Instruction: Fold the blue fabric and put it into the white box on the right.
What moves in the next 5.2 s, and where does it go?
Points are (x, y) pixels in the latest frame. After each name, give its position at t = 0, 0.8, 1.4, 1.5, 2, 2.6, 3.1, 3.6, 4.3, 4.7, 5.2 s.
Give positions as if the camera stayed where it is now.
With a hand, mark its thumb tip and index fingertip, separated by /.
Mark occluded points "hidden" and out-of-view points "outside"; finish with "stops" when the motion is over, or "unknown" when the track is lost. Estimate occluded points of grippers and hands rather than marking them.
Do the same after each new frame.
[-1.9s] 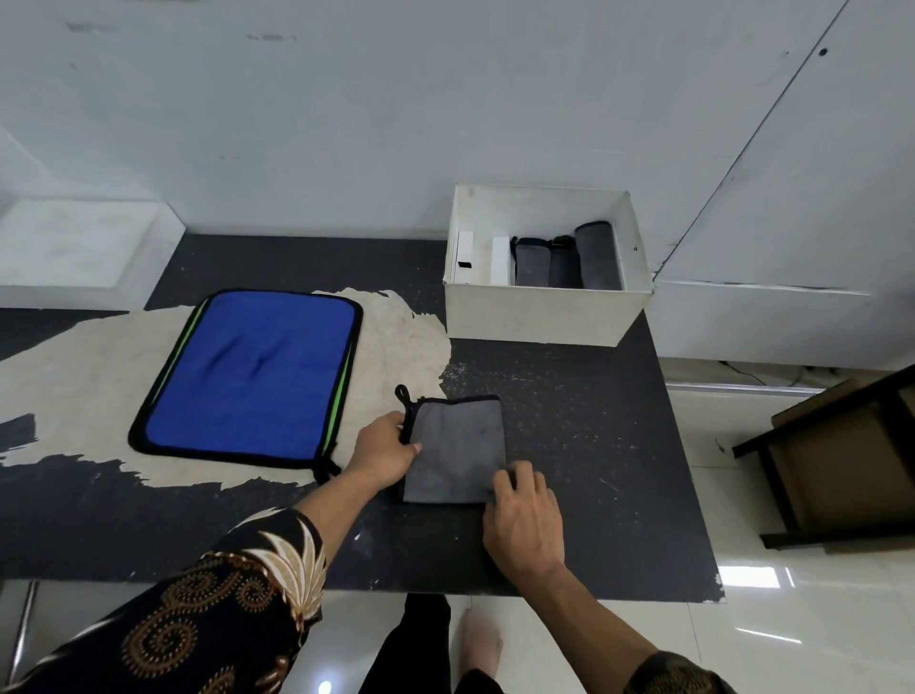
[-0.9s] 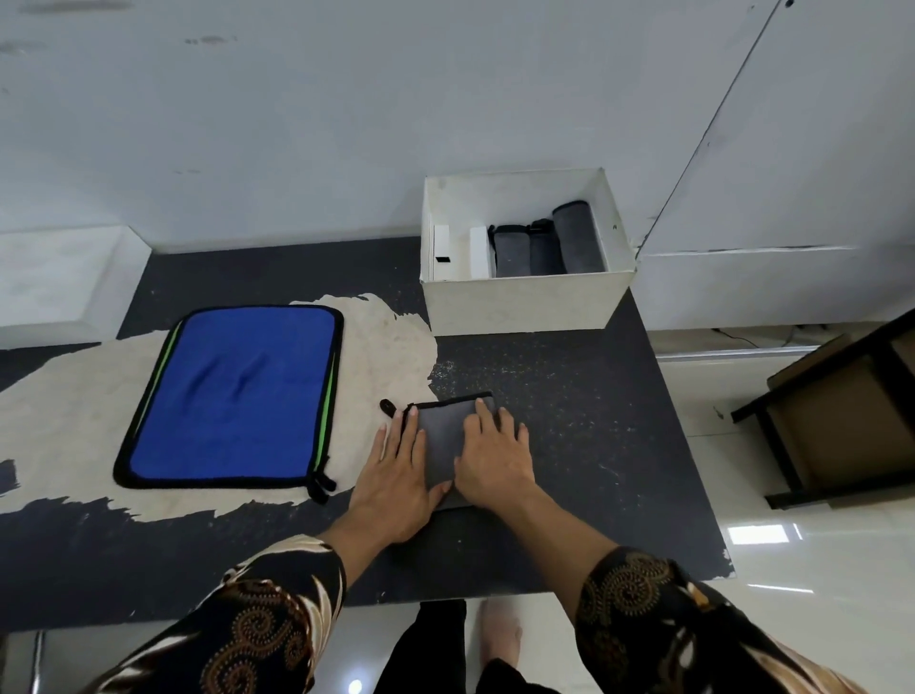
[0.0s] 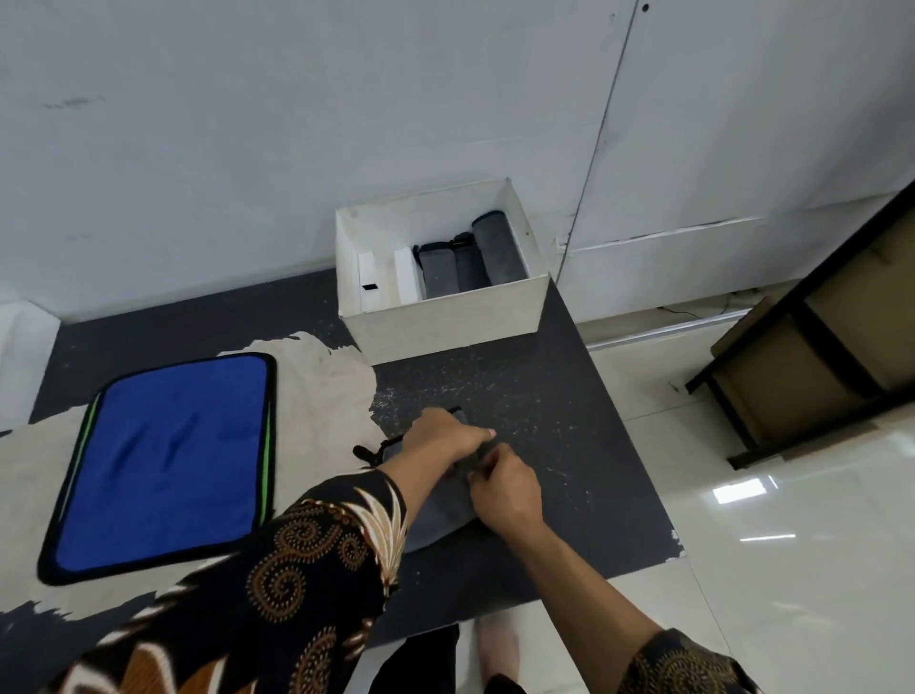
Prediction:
gray cloth with black trim: (446, 486) (472, 469) (456, 458) (454, 458) (447, 463) (448, 466) (443, 471) (394, 406) (368, 308) (425, 225) (408, 273)
left hand: (496, 431)/(437, 427) (477, 404)/(463, 399) (429, 411)/(429, 422) (422, 417)/(423, 427) (412, 429)/(417, 437) (419, 429)/(408, 431) (425, 477)/(417, 472) (372, 388)/(367, 407) (351, 291)/(340, 273) (393, 248)/(372, 223) (373, 269)/(357, 252)
right hand: (476, 467)/(483, 465) (498, 485)/(511, 476) (495, 502)/(492, 484) (492, 510)/(486, 490) (475, 518)/(465, 503) (456, 522)/(462, 510) (449, 478)/(464, 453) (382, 430)/(387, 407) (369, 269)/(379, 268) (434, 221)/(445, 207) (414, 259)/(421, 264)

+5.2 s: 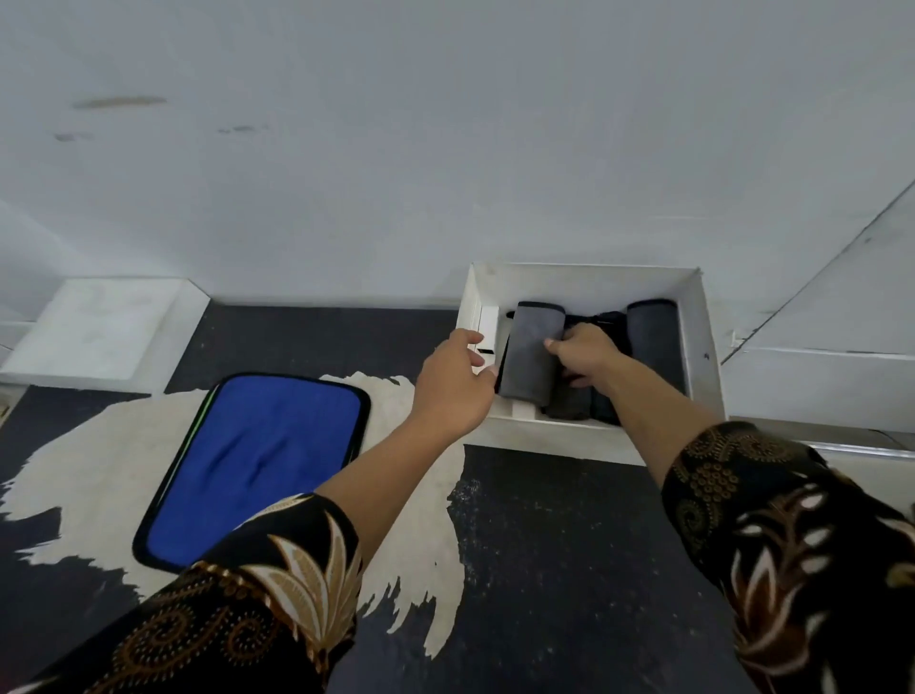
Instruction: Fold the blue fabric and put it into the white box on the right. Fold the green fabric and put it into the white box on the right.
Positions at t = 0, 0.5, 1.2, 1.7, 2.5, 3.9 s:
left hand: (492, 363)/(481, 334) (495, 366)/(486, 343) (373, 431)/(377, 393) (222, 536)/(221, 484) (172, 545)/(178, 517) (125, 479)/(133, 472)
right hand: (544, 338)/(551, 341) (550, 343)/(570, 332) (449, 428)/(469, 398) (282, 563)/(305, 522) (268, 580)/(290, 560) (276, 502)/(266, 497)

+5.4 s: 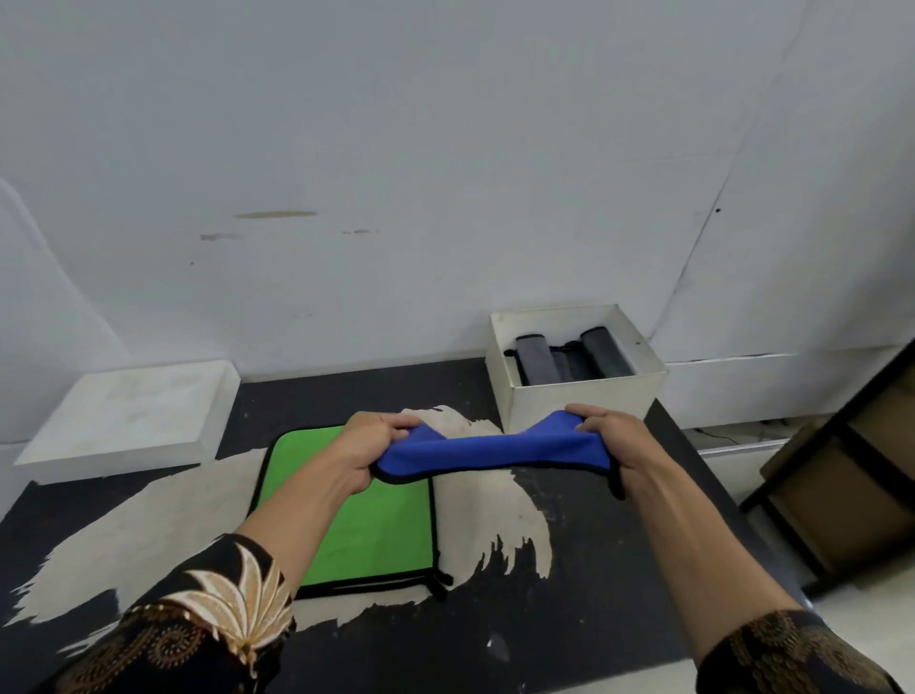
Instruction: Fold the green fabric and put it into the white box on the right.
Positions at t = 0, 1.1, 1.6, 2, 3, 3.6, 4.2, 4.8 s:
blue cloth with gray back: (493, 449) (587, 545) (589, 546) (589, 539) (586, 525) (586, 516) (588, 532) (596, 526)
left hand: (401, 444)/(418, 428) (517, 595)/(510, 567) (531, 494)/(522, 496) (525, 481)/(526, 480) (587, 635)/(574, 603) (546, 614)/(559, 595) (548, 654)/(552, 648) (524, 531)/(525, 537)
right hand: (579, 433)/(565, 408) (687, 563)/(666, 541) (621, 471)/(620, 466) (625, 455)/(620, 456) (646, 624)/(638, 580) (654, 597)/(655, 593) (692, 614)/(683, 610) (671, 511)/(671, 504)

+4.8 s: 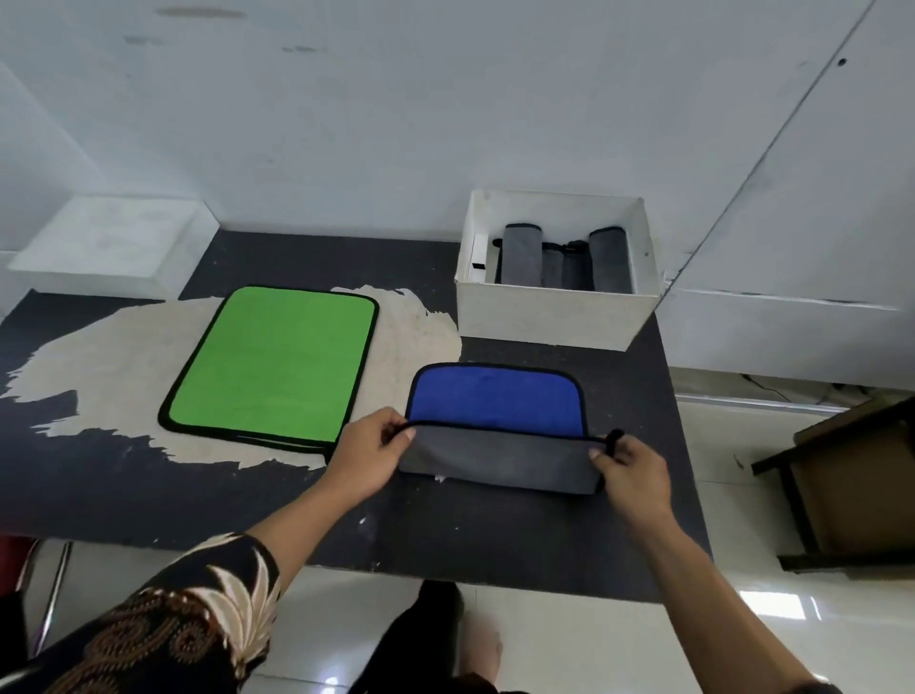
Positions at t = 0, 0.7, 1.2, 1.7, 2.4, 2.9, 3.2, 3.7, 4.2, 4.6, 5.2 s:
blue cloth with gray back: (497, 446) (497, 413) (499, 403) (496, 399) (495, 403) (508, 420) (515, 428) (518, 440) (515, 445) (504, 434) (476, 435)
left hand: (412, 432)/(408, 438) (415, 379)/(413, 381) (422, 375)/(414, 377) (485, 431)/(486, 383) (429, 413)/(398, 397) (422, 408)/(417, 425) (427, 423)/(421, 435) (430, 452)/(417, 429) (571, 388)/(555, 408) (510, 394)/(509, 387) (460, 431)/(437, 404)
right hand: (591, 452)/(597, 445) (583, 385)/(584, 383) (582, 379)/(589, 371) (500, 423)/(507, 385) (562, 422)/(589, 409) (583, 437)/(594, 445) (602, 443)/(605, 447) (602, 464)/(612, 462) (562, 436)/(556, 416) (529, 467)/(550, 441) (514, 474)/(515, 451)

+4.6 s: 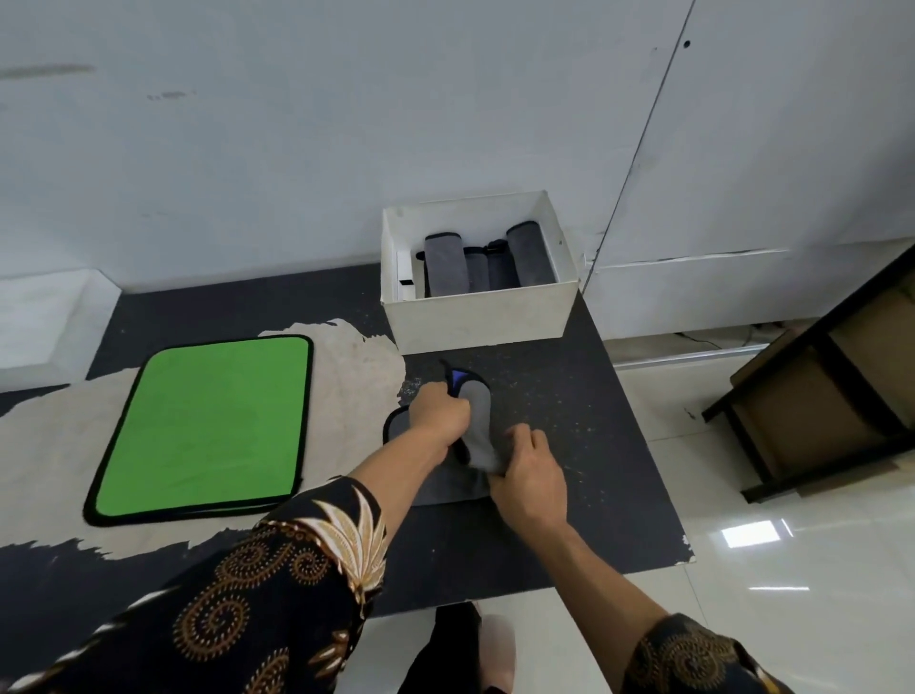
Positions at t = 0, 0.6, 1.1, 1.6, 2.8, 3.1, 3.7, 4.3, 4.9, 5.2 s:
blue cloth with gray back: (460, 445) (435, 452) (429, 451) (430, 449) (430, 452) (435, 454) (468, 465) (460, 464) (436, 464) (431, 467)
left hand: (458, 405)/(457, 397) (417, 453)/(390, 430) (384, 465)/(379, 427) (393, 443)/(372, 404) (410, 465)/(391, 428) (406, 465)/(388, 440) (458, 426)/(458, 450) (451, 417)/(441, 427) (407, 435)/(411, 437) (402, 439)/(404, 445)
right hand: (491, 473)/(505, 442) (478, 482)/(476, 459) (471, 487)/(461, 465) (449, 479)/(459, 457) (440, 467)/(463, 417) (463, 465)/(479, 453) (501, 476)/(511, 457) (471, 495)/(486, 470) (471, 515)/(458, 499) (459, 521)/(446, 505)

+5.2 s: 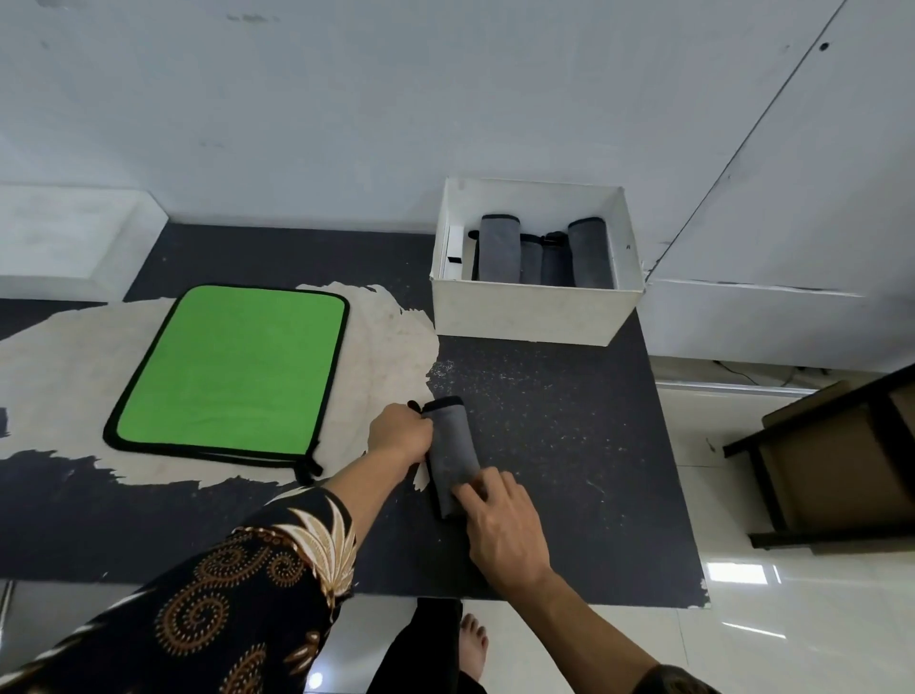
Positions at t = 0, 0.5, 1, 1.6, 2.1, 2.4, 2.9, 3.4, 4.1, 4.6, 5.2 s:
blue cloth with gray back: (452, 455) (449, 456) (442, 464) (434, 357) (497, 265) (523, 216) (460, 257) (461, 253) (460, 242) stops
left hand: (427, 421)/(427, 427) (450, 445)/(433, 452) (420, 478)/(418, 449) (418, 330)/(425, 338) (479, 257)/(470, 208) (482, 227)/(484, 207) (417, 256)/(409, 233) (400, 271)/(395, 251) (385, 287)/(379, 260) (233, 385)/(222, 349) (186, 440)/(202, 415)
right hand: (471, 516)/(461, 497) (440, 516)/(443, 503) (434, 459)/(446, 459) (432, 331)/(435, 331) (506, 252)/(520, 235) (544, 202)/(550, 191) (469, 232)/(483, 233) (475, 239)/(491, 226) (469, 237)/(478, 219) (280, 390)/(294, 363) (262, 449)/(261, 427)

